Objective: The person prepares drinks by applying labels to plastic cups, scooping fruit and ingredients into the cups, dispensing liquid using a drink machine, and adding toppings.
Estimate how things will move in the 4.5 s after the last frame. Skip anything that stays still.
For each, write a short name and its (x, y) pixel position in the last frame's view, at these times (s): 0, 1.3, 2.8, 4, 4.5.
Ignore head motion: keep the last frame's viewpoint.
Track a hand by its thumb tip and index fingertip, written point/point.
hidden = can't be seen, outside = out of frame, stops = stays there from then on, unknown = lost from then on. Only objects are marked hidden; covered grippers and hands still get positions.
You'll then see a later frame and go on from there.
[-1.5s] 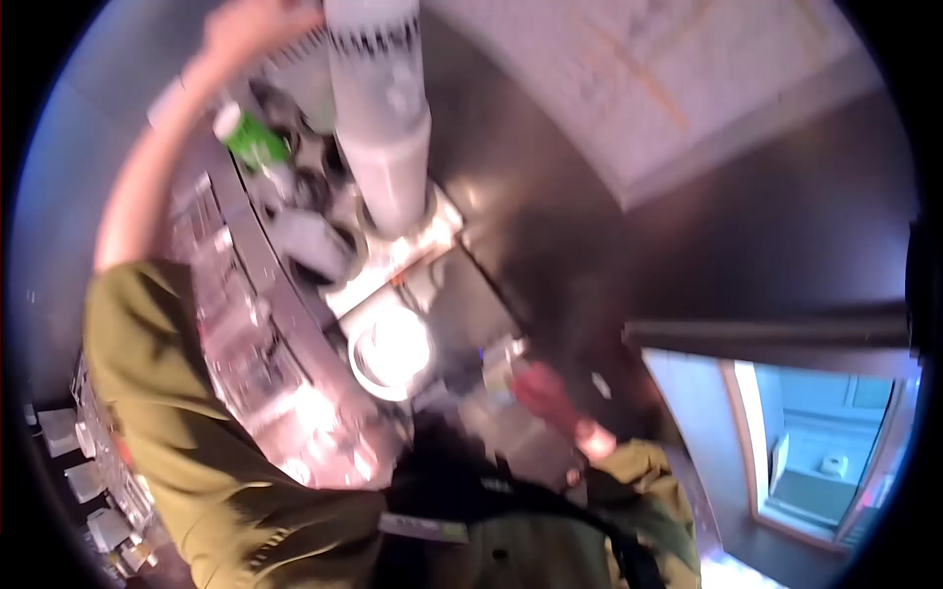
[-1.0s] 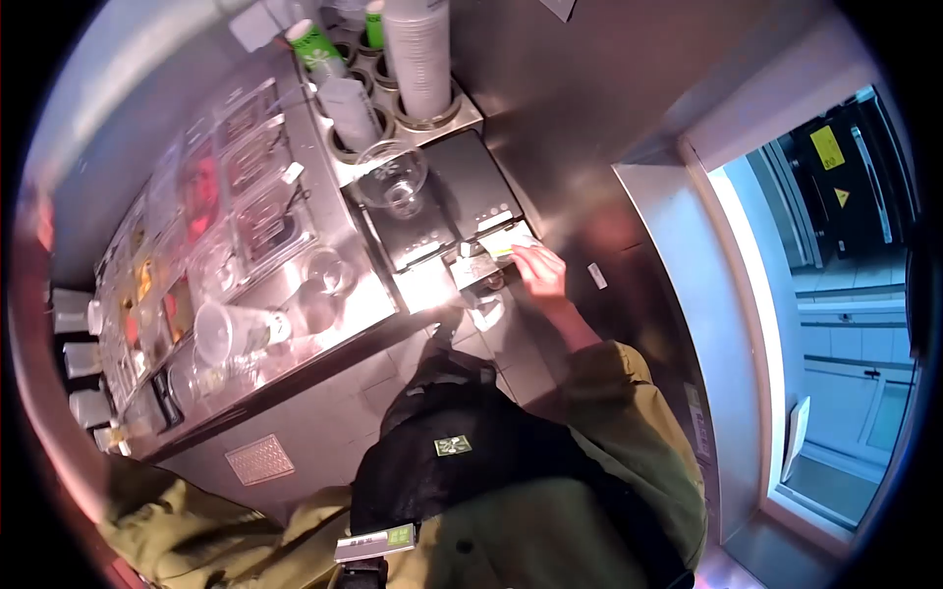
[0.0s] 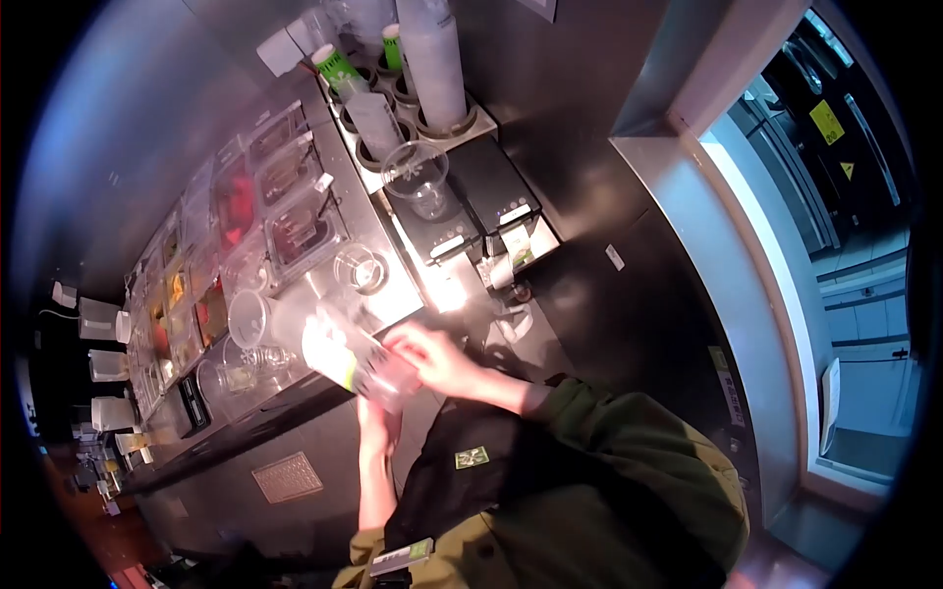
tall frosted plastic cup: (351, 358) (325, 312) stops
tall frosted plastic cup: hidden hidden outside (504, 142) (518, 141)
wide clear plastic cup: (417, 178) (417, 178) (417, 178) (417, 178) (428, 161)
white and green sticker label: (517, 246) (512, 237) (387, 8) hidden hidden
left hand: (370, 394)/(382, 352) (295, 201)/(269, 168) outside (454, 223)/(371, 217) (350, 182)/(387, 162)
right hand: (394, 368)/(384, 338) (525, 230)/(527, 226) (409, 23)/(429, 6) (492, 180)/(549, 146) (391, 153)/(437, 96)

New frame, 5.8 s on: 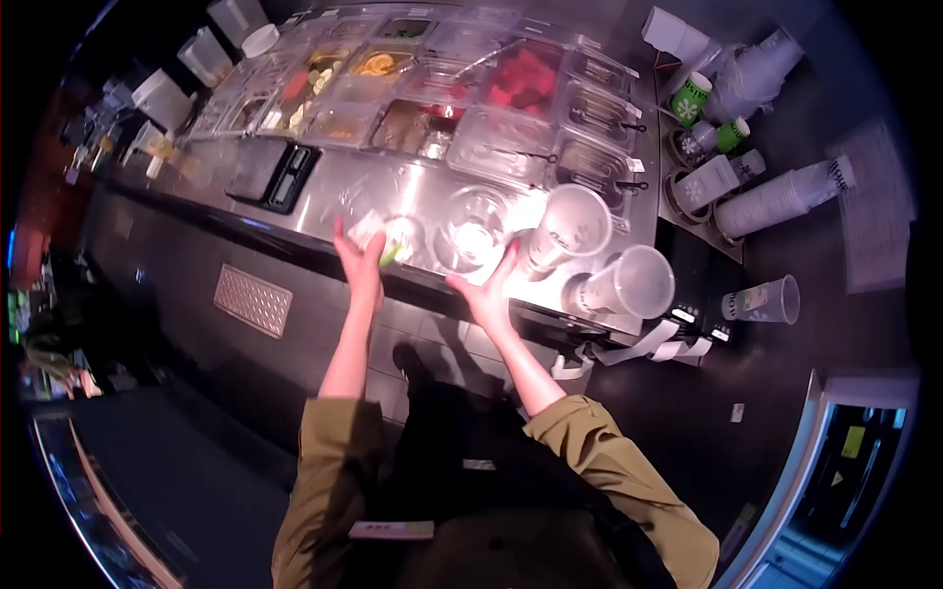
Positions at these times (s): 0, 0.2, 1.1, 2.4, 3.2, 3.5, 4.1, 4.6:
tall frosted plastic cup: (622, 286) (622, 286) (622, 286) (622, 286) (626, 276) (572, 184) (404, 120) (337, 146)
tall frosted plastic cup: (564, 230) (564, 230) (564, 230) (573, 231) (401, 126) (295, 133) (290, 120) (290, 120)
wide clear plastic cup: (474, 233) (458, 202) (237, 126) hidden (215, 146) stops
wide clear plastic cup: (368, 224) (301, 235) (170, 171) hidden hidden hidden (191, 146) (191, 146)
left hand: (379, 239)/(340, 220) (311, 253)/(297, 229) (179, 189)/(177, 186) (472, 212)/(491, 164) (408, 159)/(365, 128) (323, 153)/(279, 140) (358, 193)/(350, 153) (361, 167)/(322, 142)
right hand: (452, 278)/(519, 242) (429, 230)/(479, 205) (225, 121)/(237, 114) (528, 235)/(582, 260) (583, 279)/(609, 276) (584, 255)/(525, 190) (394, 176)/(437, 145) (531, 267)/(563, 273)

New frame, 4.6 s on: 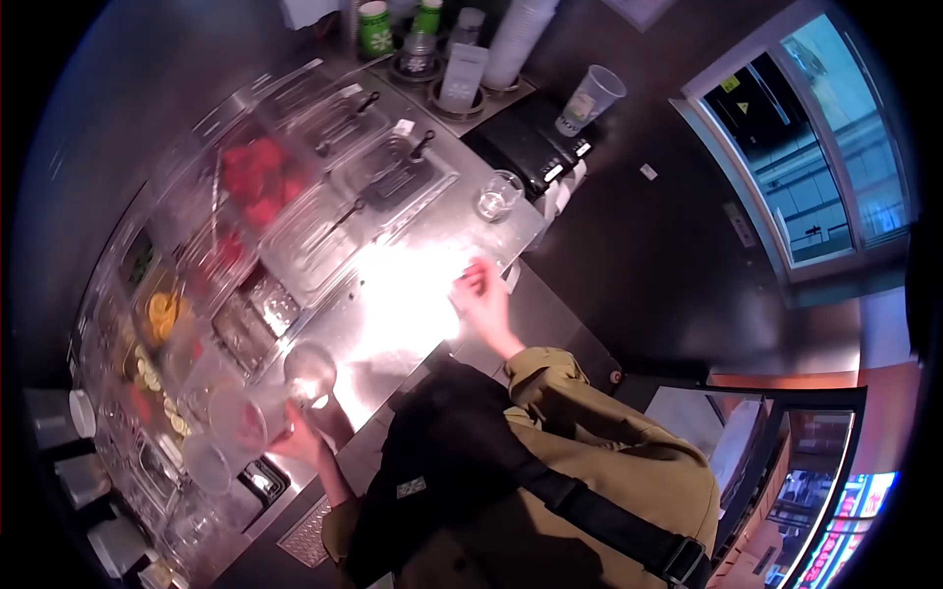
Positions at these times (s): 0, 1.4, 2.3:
small clear measuring cup: (500, 194) (443, 224) (345, 363)
clear ingredient bin lid: (395, 174) (395, 174) (317, 183)
left hand: (284, 400)/(239, 428) (459, 180)/(419, 176) (351, 338)/(301, 362)
right hand: (455, 288)/(472, 262) (491, 213)/(468, 155) (329, 174)/(325, 164)

